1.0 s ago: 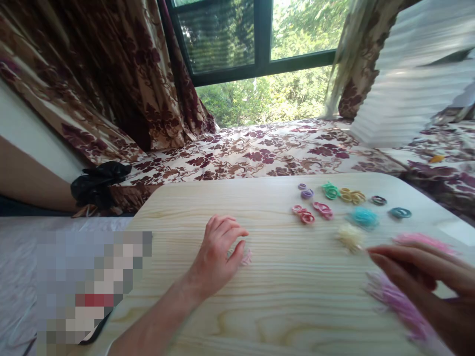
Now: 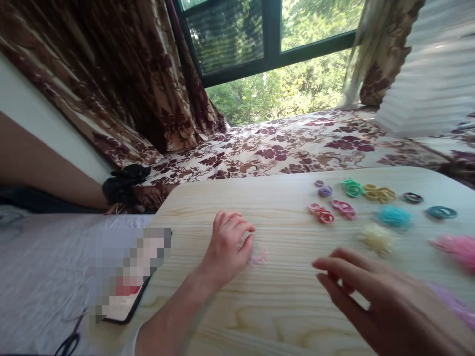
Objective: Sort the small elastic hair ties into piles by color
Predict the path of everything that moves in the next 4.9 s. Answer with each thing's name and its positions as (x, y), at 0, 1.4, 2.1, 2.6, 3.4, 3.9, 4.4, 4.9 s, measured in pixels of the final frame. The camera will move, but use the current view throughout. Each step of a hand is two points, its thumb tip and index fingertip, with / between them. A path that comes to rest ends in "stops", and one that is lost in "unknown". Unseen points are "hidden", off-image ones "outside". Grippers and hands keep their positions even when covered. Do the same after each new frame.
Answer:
small blue hair tie: hidden hidden (261, 249) (263, 248) (360, 226) (406, 213) hidden hidden
left hand: (247, 234)/(255, 234) (248, 248)/(253, 253) (257, 240)/(261, 246) (256, 239)/(261, 246) (250, 233)/(256, 236) (245, 229)/(251, 232) (239, 229)/(244, 234) (234, 233)/(241, 236)
right hand: (309, 272)/(310, 283) (272, 251)/(267, 257) (265, 253)/(259, 256) (266, 251)/(262, 257) (361, 225)/(360, 231) (405, 205)/(422, 212) unknown

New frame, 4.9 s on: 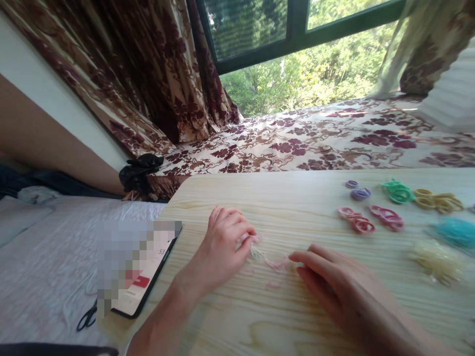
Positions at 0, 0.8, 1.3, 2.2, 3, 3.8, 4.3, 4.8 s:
small blue hair tie: hidden hidden hidden (262, 251) (284, 264) (361, 265) outside hidden
left hand: (250, 235)/(258, 239) (249, 245)/(261, 244) (251, 248)/(254, 253) (254, 244)/(258, 253) (273, 260)/(279, 270) (262, 243)/(273, 246) (259, 236)/(266, 241) (258, 238)/(264, 243)
right hand: (307, 265)/(290, 267) (304, 265)/(295, 274) (304, 268)/(296, 275) (305, 263)/(290, 264) (292, 260)/(284, 265) (374, 263)/(366, 271) outside unknown

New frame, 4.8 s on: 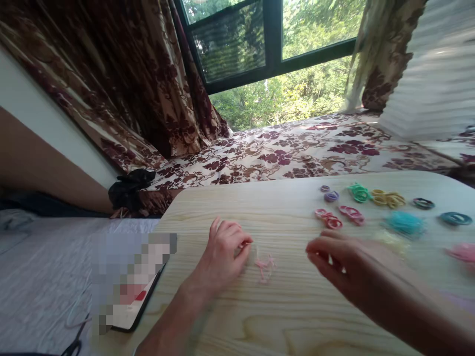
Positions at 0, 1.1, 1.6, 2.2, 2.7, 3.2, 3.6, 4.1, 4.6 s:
small pink hair tie: hidden hidden hidden (273, 256) (310, 252) outside outside hidden hidden
left hand: (247, 241)/(252, 246) (252, 245)/(256, 252) (251, 240)/(256, 248) (266, 248)/(270, 256) (257, 244)/(266, 238) (254, 243)/(263, 240) (254, 244)/(261, 241) (253, 244)/(261, 243) (251, 243)/(258, 247)

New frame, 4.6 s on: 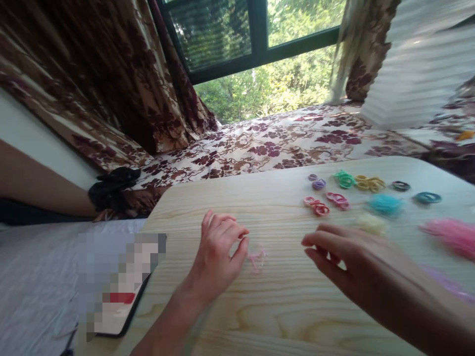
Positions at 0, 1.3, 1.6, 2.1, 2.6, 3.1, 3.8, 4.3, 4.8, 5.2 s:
small pale yellow hair tie: hidden hidden (258, 259) (264, 256) (286, 253) (388, 225) hidden hidden hidden hidden
left hand: (241, 235)/(247, 238) (249, 256)/(250, 259) (252, 256)/(257, 263) (255, 255)/(260, 262) (246, 242)/(254, 243) (246, 242)/(254, 242) (237, 236)/(244, 237) (217, 229)/(224, 229) (223, 247)/(230, 252) (245, 249)/(258, 243)

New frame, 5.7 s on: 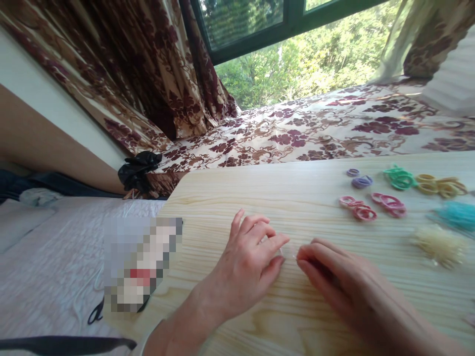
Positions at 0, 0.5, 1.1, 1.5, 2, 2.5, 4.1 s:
small pink hair tie: (287, 254) (287, 253) (290, 251) (325, 245) outside outside hidden
left hand: (277, 252)/(291, 240) (281, 251)/(288, 257) (284, 250)/(289, 256) (275, 236)/(280, 244) (271, 237)/(278, 249) (306, 238)/(314, 253) (347, 279)/(367, 288)
right hand: (305, 256)/(304, 274) (304, 253)/(303, 268) (304, 255)/(294, 249) (334, 246)/(328, 255) unknown

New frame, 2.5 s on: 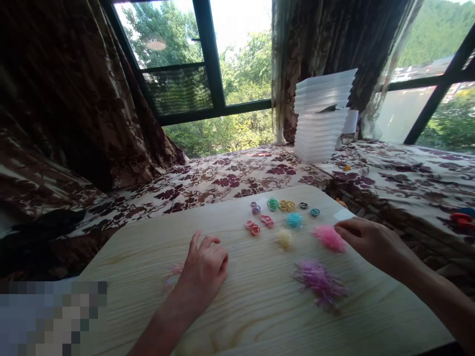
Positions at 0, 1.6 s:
left hand: (218, 257)/(224, 267) (232, 273)/(240, 274)
right hand: (337, 226)/(334, 232) (256, 270)/(251, 279)

